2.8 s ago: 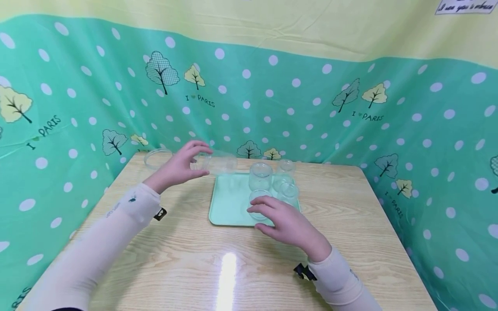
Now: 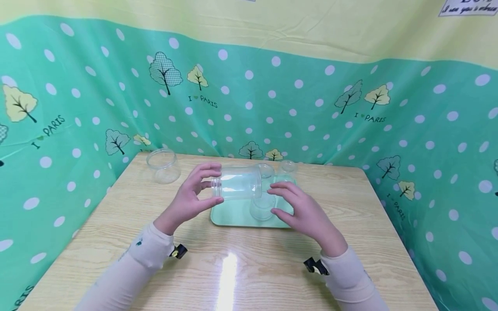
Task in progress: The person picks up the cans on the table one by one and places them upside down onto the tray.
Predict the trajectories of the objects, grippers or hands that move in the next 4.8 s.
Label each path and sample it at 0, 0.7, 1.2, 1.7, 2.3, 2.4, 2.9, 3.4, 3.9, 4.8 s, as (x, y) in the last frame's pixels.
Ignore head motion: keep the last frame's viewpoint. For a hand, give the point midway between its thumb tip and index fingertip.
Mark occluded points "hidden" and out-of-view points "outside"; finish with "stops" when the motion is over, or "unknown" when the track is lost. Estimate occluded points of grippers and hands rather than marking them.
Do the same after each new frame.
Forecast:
tall clear plastic jar: (237, 182) (241, 190) (244, 194) (246, 196) (246, 196) (246, 196) (246, 196) (246, 196) (245, 196) (255, 171)
left hand: (217, 189) (221, 196) (224, 200) stops
right hand: (267, 203) (271, 196) (268, 199) (265, 202) (263, 204) (263, 204) (263, 205) (261, 204) (262, 205) (272, 179)

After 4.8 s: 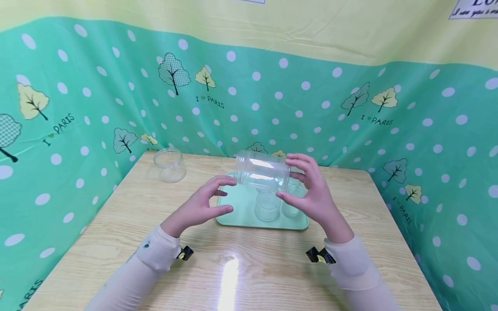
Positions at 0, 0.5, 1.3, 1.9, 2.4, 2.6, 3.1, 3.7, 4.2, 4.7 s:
tall clear plastic jar: (262, 172) (257, 152) (247, 145) (244, 145) (240, 155) (239, 161) (238, 171) (239, 175) stops
left hand: (231, 198) (238, 210) (248, 226) (251, 236) (251, 244) (251, 246) stops
right hand: (279, 180) (272, 156) (252, 143) (244, 141) (238, 151) (235, 156) (233, 164) (232, 169) stops

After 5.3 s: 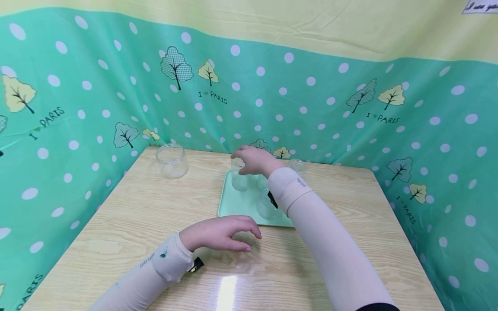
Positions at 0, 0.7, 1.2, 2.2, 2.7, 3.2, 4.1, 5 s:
left hand: (252, 247) (251, 245) (251, 243) (251, 241) (251, 240) (251, 238) (248, 234) (246, 233)
right hand: (231, 166) (230, 160) (232, 156) (245, 177) (246, 194) (252, 206) (258, 220) (258, 227)

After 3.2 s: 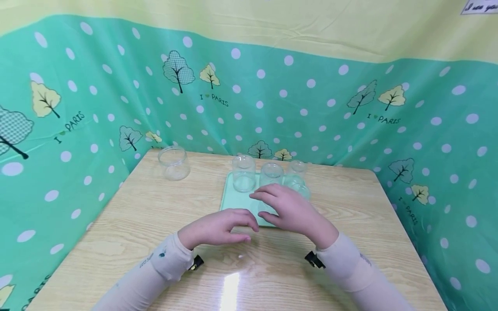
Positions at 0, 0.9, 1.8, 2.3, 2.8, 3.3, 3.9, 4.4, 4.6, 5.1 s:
left hand: (251, 238) (249, 235) (247, 234) (245, 231) (235, 223) (222, 201) (208, 176) (198, 163) (193, 161) (184, 161)
right hand: (252, 207) (259, 221) (259, 228) (259, 235) (258, 240) (260, 242) stops

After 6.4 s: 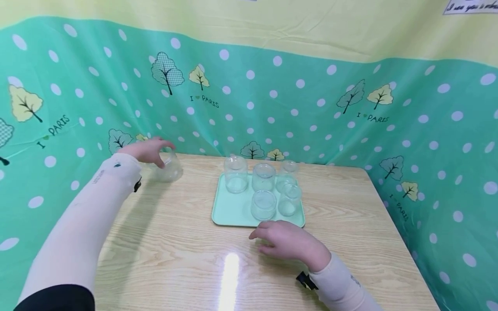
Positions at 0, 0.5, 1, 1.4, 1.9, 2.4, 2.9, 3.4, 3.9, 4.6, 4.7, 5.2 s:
wide clear plastic jar: (167, 166) (172, 163) (175, 159) (178, 157) (179, 155) (184, 154) (187, 152) (192, 153) (194, 159) (198, 167) (199, 167) (203, 173)
left hand: (166, 159) (169, 156) (169, 153) (171, 152) (168, 150) (168, 147) (170, 146) (175, 149) (176, 155) (181, 166) (181, 166) (187, 172)
right hand: (252, 246) (251, 246) (251, 246) (252, 246) (252, 245) (252, 245) (252, 244) (253, 237) (255, 233) (257, 231) (256, 231) (258, 227)

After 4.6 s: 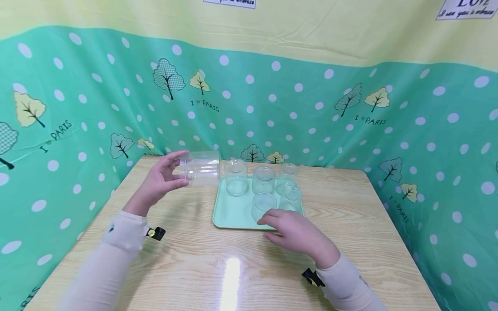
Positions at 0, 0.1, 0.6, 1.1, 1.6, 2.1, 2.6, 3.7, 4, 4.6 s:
wide clear plastic jar: (200, 168) (201, 168) (205, 174) (210, 178) (218, 181) (227, 185) (233, 190) (247, 202) (250, 203) (251, 206)
left hand: (182, 168) (183, 169) (188, 174) (193, 178) (200, 182) (208, 187) (214, 191) (226, 203) (228, 206) (231, 208)
right hand: (258, 233) (258, 233) (259, 228) (262, 223) (263, 215) (266, 204) (268, 201) (267, 205) (265, 207) (262, 211)

